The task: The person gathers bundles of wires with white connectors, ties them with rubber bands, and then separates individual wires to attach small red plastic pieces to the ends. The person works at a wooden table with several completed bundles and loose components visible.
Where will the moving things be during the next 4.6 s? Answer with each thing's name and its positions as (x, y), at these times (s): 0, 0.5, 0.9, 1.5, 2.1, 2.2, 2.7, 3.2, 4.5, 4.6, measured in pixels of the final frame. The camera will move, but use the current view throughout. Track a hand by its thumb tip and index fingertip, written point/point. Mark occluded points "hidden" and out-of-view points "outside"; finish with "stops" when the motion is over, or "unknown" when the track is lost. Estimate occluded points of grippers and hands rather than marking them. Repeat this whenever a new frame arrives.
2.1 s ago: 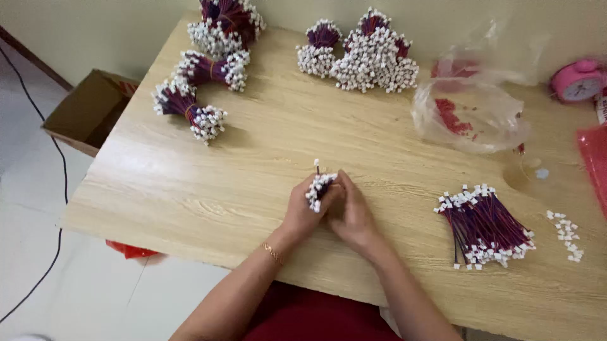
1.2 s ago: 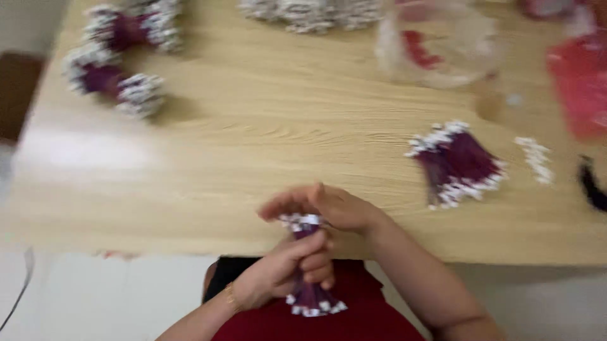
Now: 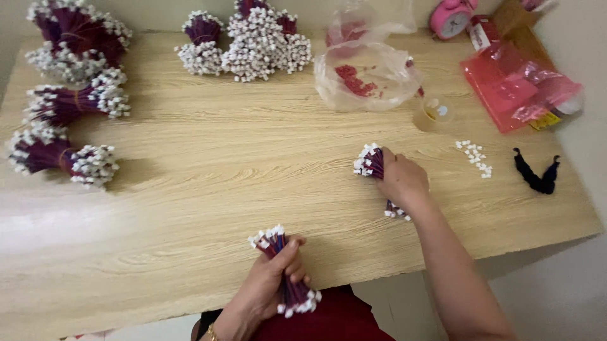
small bundle of purple wires with white connectors: (285, 272) (288, 207) (279, 184) (272, 196) (267, 193) (266, 195) (264, 200) (280, 302) (283, 320) (283, 320)
large bunch of purple wires with white connectors: (384, 180) (320, 184) (289, 173) (267, 196) (259, 193) (257, 196) (254, 204) (270, 313) (275, 322) (274, 323)
left hand: (296, 243)/(302, 241) (307, 187)/(302, 181) (295, 199)/(269, 161) (278, 218)/(249, 161) (274, 220)/(239, 156) (276, 219)/(240, 153) (267, 220)/(248, 158) (264, 293)/(312, 243) (273, 296)/(323, 282) (275, 310)/(319, 283)
right hand: (382, 178)/(384, 153) (310, 183)/(313, 169) (287, 182)/(292, 171) (263, 230)/(272, 156) (262, 222)/(276, 144) (261, 225)/(269, 150) (258, 223)/(271, 150) (306, 184)/(243, 192) (269, 267)/(221, 275) (267, 271)/(217, 275)

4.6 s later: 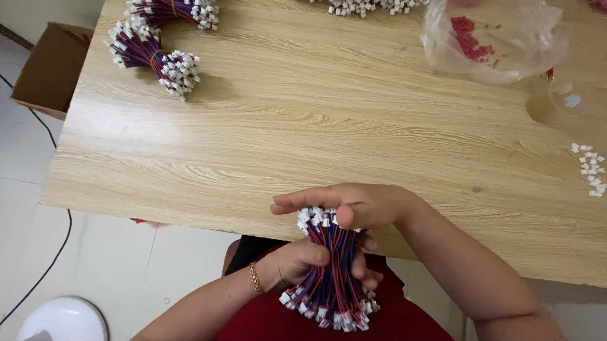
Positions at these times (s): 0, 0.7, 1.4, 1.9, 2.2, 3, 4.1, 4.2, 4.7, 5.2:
small bundle of purple wires with white connectors: (331, 268) (322, 255) (260, 168) (269, 162) (267, 152) (293, 161) (270, 171) (273, 180) (298, 192) (286, 220)
large bunch of purple wires with white connectors: (331, 268) (322, 255) (260, 168) (269, 162) (267, 152) (293, 161) (270, 171) (273, 180) (298, 192) (286, 220)
left hand: (327, 257)/(375, 246) (314, 239)/(335, 238) (232, 148)/(248, 140) (246, 136)/(267, 129) (233, 126)/(258, 116) (290, 144)/(313, 127) (243, 154)/(267, 141) (245, 169)/(269, 163) (280, 175)/(337, 143) (263, 204)/(292, 213)
right hand: (345, 217)/(281, 206) (341, 169)/(287, 172) (329, 168)/(318, 159) (334, 149)/(322, 157) (341, 150)/(329, 151) (321, 120)/(317, 119) (335, 164)/(333, 149) (349, 148)/(349, 137) (357, 128)/(358, 117) (361, 166)/(348, 166)

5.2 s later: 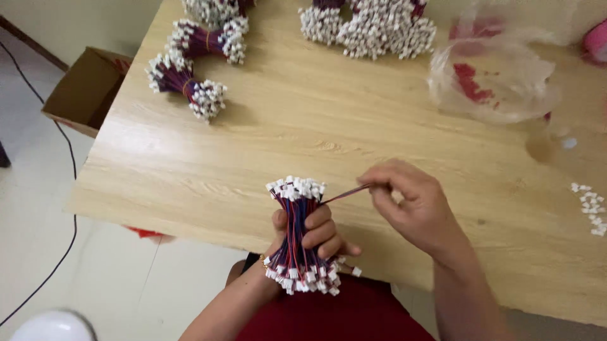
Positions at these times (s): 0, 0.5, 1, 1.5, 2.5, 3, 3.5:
small bundle of purple wires with white connectors: (300, 233) (320, 271) (313, 230) (296, 218) (307, 179) (304, 162) (310, 157)
large bunch of purple wires with white connectors: (300, 233) (320, 271) (313, 230) (296, 218) (307, 179) (304, 162) (310, 157)
left hand: (279, 217)/(306, 227) (316, 265)/(342, 272) (320, 223)/(338, 196) (286, 196)/(298, 194) (298, 160)/(311, 152) (300, 142)/(314, 137) (321, 140)/(313, 134)
right hand: (373, 186)/(361, 185) (349, 227)/(349, 227) (356, 209)/(351, 210) (376, 182)/(366, 178) (381, 169)/(355, 141) (382, 162)/(373, 122) (391, 158)/(372, 127)

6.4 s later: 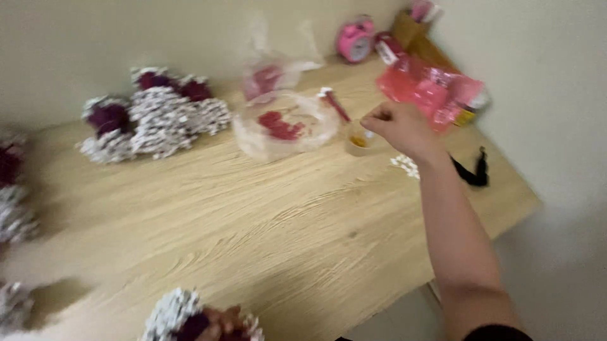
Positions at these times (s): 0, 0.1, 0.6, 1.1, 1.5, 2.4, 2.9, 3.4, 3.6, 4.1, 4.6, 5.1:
small bundle of purple wires with white connectors: (199, 324) (201, 318) (205, 288) (198, 311) (199, 282) (162, 283) (203, 286) (197, 282) (195, 271) (229, 273) (223, 277) outside
large bunch of purple wires with white connectors: (199, 324) (201, 318) (205, 288) (198, 311) (199, 282) (162, 283) (203, 286) (197, 282) (195, 271) (229, 273) (223, 277) outside
thin yellow rubber band: (363, 131) (342, 141) (207, 272) (219, 232) (191, 261) (241, 289) (207, 305) (196, 300) (181, 296) (207, 287) (204, 298) hidden
left hand: (214, 321)/(220, 330) (219, 310)/(227, 301) (220, 290)/(211, 272) (204, 320)/(204, 323) (188, 303)/(184, 268) (161, 302)/(151, 286) (181, 308)/(184, 285) (190, 293)/(190, 279) (195, 291)/(183, 278) (227, 314)/(223, 291) (218, 325)/(199, 281) outside/(263, 323)
right hand: (362, 124)/(368, 126) (339, 137)/(343, 141) (214, 271)/(214, 268) (222, 241)/(192, 224) (222, 299)/(171, 254) (237, 242)/(184, 250) (197, 326)/(171, 272) outside/(205, 256) (184, 323)/(214, 235) (196, 273)/(188, 257) (190, 284)/(181, 263) outside

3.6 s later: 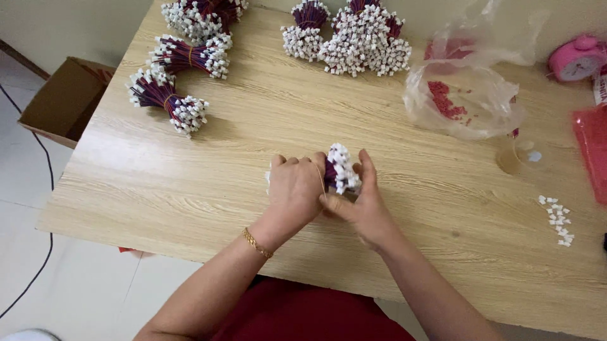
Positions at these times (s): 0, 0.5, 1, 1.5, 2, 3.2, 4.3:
small bundle of purple wires with white connectors: (315, 175) (339, 194) (337, 192) (328, 279) (314, 221) (362, 25) (367, 25)
large bunch of purple wires with white connectors: (315, 175) (339, 194) (337, 192) (328, 279) (314, 221) (362, 25) (367, 25)
thin yellow rubber band: (322, 180) (340, 187) (342, 191) hidden hidden hidden hidden
left hand: (320, 186)/(318, 171) (346, 216)/(342, 200) (343, 217)/(333, 180) (352, 266)/(358, 244) (312, 194)/(338, 178) (270, 92)/(270, 89) (284, 100)/(281, 94)
right hand: (323, 198)/(363, 153) (340, 171)/(342, 155) (344, 173)/(345, 154) (318, 223)/(290, 227) (363, 148)/(346, 122) outside (162, 109)/(169, 73)

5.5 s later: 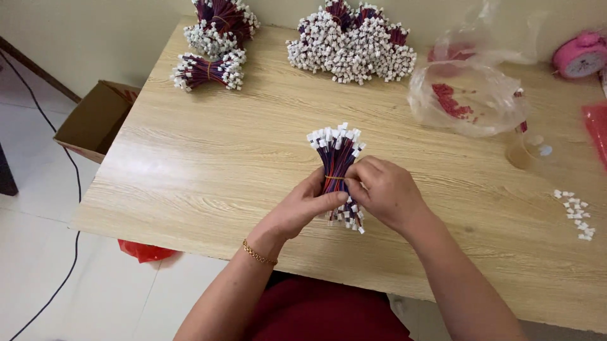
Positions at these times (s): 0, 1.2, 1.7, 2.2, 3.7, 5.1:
bundle of red and blue wires with white connectors: (339, 179) (303, 175) (298, 156) (324, 158) (324, 154) (294, 155)
orange rubber band: (337, 178) (329, 202) (304, 189) (338, 164) (325, 164) hidden
left hand: (347, 199)/(346, 172) (305, 165)/(310, 169) (284, 166)/(300, 156) (314, 185)/(331, 147) (323, 159)/(317, 157) (304, 170)/(301, 164)
right hand: (347, 180)/(351, 177) (330, 208)/(327, 206) (313, 205)/(304, 198) (352, 160)/(347, 156) (328, 163)/(328, 164) (361, 144)/(359, 146)

